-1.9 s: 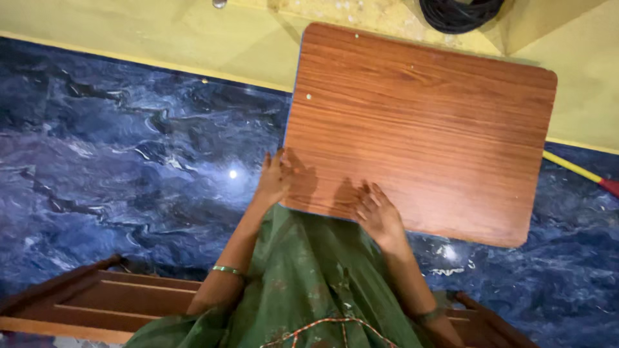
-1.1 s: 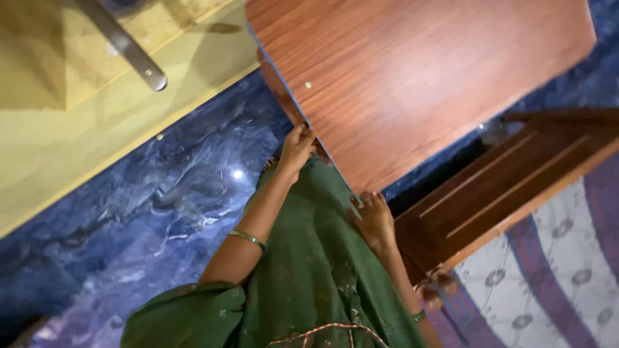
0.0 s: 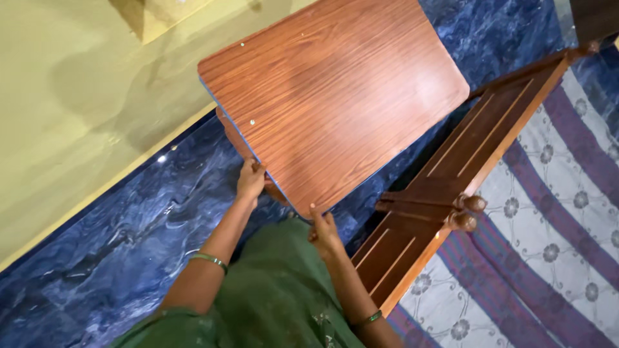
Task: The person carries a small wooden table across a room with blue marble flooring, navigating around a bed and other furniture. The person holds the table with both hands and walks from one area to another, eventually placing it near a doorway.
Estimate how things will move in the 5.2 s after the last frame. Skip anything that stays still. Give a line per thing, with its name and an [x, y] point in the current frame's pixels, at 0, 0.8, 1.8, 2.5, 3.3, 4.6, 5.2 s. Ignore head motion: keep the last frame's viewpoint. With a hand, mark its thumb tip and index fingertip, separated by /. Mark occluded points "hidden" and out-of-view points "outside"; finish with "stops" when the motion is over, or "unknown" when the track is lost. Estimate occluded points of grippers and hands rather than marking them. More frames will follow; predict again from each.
small wooden table: [334, 92] [303, 131] [309, 116] [310, 112] [315, 120] [324, 128] [314, 128]
left hand: [265, 163]/[264, 163] [221, 200]/[217, 194] [219, 188]/[217, 199] [220, 191]/[216, 199] [219, 192]/[211, 201] [309, 201]/[263, 217] [310, 195]/[275, 204]
right hand: [314, 206]/[315, 214] [318, 211]/[342, 205] [352, 148]/[361, 129] [348, 152]/[358, 129] [351, 152]/[362, 125] [395, 119]/[395, 114] [434, 105]/[433, 98]

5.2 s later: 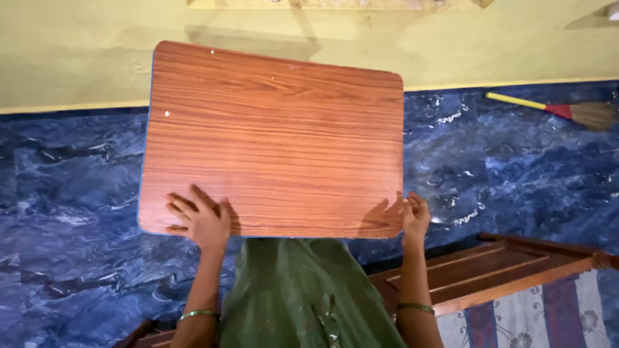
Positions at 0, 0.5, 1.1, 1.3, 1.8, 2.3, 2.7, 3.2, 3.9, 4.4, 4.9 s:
small wooden table: [273, 147] [275, 148] [253, 137] [231, 122] [231, 124] [228, 121] [226, 121] [215, 121] [213, 111] [189, 102] [184, 107]
left hand: [226, 200]/[188, 186] [285, 197]/[258, 180] [263, 187]/[236, 173] [247, 179]/[219, 168] [247, 173]/[213, 162] [253, 180]/[218, 165] [249, 209]/[229, 183] [192, 207]/[194, 190] [89, 145]/[90, 137] [109, 139]/[111, 134] [115, 141]/[122, 142]
right hand: [406, 201]/[410, 194] [398, 182]/[396, 171] [376, 163]/[375, 154] [359, 142]/[359, 133] [358, 130]/[362, 117] [288, 181]/[289, 155] [279, 185]/[280, 153] [277, 184]/[279, 153] [256, 159]/[270, 143] [117, 157]/[132, 139] [50, 209]/[74, 192]

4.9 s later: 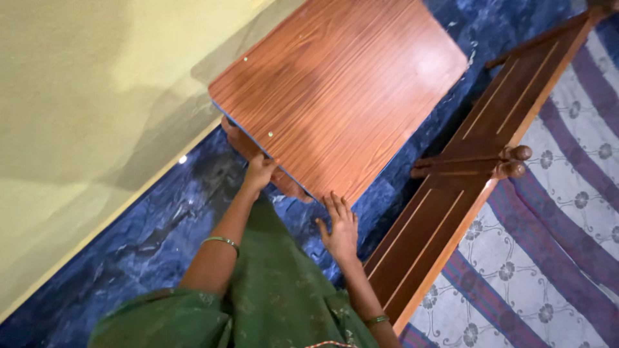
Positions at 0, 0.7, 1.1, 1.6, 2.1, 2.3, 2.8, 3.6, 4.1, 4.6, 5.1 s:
small wooden table: [337, 87] [338, 98] [331, 104] [292, 149] [270, 190] [268, 192] [269, 192] [259, 194] [251, 196] [274, 197] [310, 198]
left hand: [278, 160]/[275, 161] [277, 157]/[277, 155] [274, 165]/[275, 165] [220, 223]/[219, 221] [194, 276]/[190, 266] [192, 274]/[193, 272] [189, 275]/[189, 267] [186, 280]/[186, 278] [182, 293]/[187, 295] [233, 280]/[194, 297] [421, 190]/[414, 165]
right hand: [319, 221]/[328, 196] [341, 208]/[337, 205] [333, 219]/[330, 213] [279, 277]/[272, 270] [257, 322]/[251, 316] [256, 323]/[257, 321] outside/[272, 347] outside/[365, 347] [373, 269]/[367, 266] [388, 197]/[381, 195] [456, 136]/[446, 143]

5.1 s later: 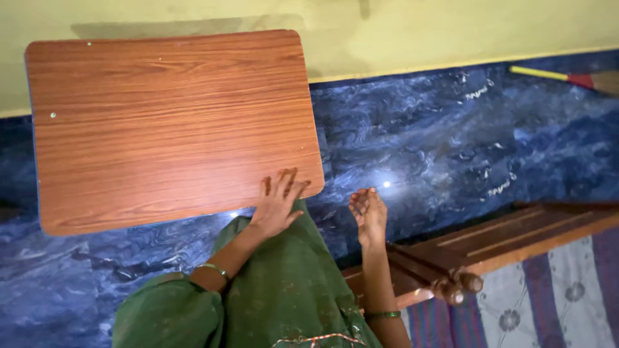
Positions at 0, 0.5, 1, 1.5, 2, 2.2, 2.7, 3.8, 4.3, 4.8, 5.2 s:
small wooden table: [174, 129] [175, 127] [182, 132] [193, 127] [175, 126] [163, 123] [139, 117] [133, 124] [124, 125] [121, 116] [119, 112]
left hand: [302, 213]/[305, 181] [327, 196]/[325, 179] [334, 175]/[328, 164] [318, 156]/[299, 139] [300, 148]/[282, 133] [289, 141]/[268, 128] [270, 140]/[247, 124] [280, 152]/[255, 137] [279, 150]/[253, 136] [270, 151]/[253, 139] [207, 141]/[177, 141]
right hand: [372, 189]/[361, 192] [341, 134]/[334, 133] [313, 91]/[308, 97] [308, 95]/[302, 91] [290, 90]/[285, 87] [276, 86]/[270, 82] [254, 81]/[251, 80] [272, 127]/[258, 102] [279, 140]/[265, 117] [261, 119]/[256, 114] [242, 92]/[237, 83]

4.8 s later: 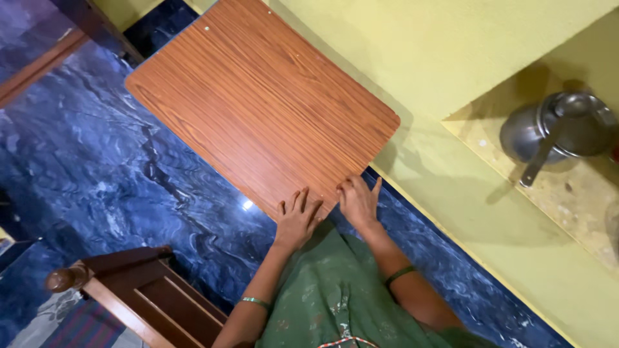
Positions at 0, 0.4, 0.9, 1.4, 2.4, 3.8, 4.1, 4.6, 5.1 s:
small wooden table: [263, 104] [265, 101] [257, 102] [245, 87] [245, 80] [249, 81] [244, 75] [254, 85] [257, 86]
left hand: [320, 220]/[319, 200] [290, 169]/[274, 148] [282, 152]/[266, 135] [278, 131]/[262, 116] [231, 188]/[230, 164] [157, 88]/[163, 87] [120, 73]/[118, 64] [127, 75]/[131, 71] [127, 73]/[131, 82]
right hand: [339, 194]/[339, 188] [347, 166]/[350, 158] [363, 155]/[370, 149] [360, 131]/[366, 126] [263, 183]/[281, 155] [320, 182]/[336, 187] [288, 177]/[314, 182] [259, 179]/[273, 185] [266, 181]/[268, 177]

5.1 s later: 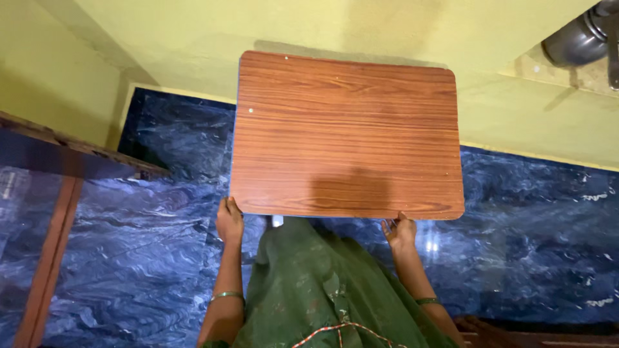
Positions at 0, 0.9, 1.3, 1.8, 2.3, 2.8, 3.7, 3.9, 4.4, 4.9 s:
small wooden table: [347, 137] [345, 138] [340, 145] [337, 148] [339, 163] [335, 164] [340, 177] [342, 182] [311, 212] [315, 209]
left hand: [232, 197]/[233, 201] [221, 194]/[220, 197] [214, 192]/[216, 196] [215, 194]/[218, 202] [227, 239]/[232, 245] [229, 248]/[236, 247] [387, 242]/[369, 239] [389, 246]/[369, 244] [364, 284]/[344, 282] [338, 303]/[325, 305]
right hand: [401, 209]/[398, 206] [395, 214]/[388, 215] [385, 225]/[378, 225] [386, 227]/[382, 228] [401, 238]/[400, 240] [441, 241]/[454, 245] [455, 216]/[450, 215] [453, 213]/[449, 213] [409, 291]/[402, 286] [414, 284]/[403, 274]

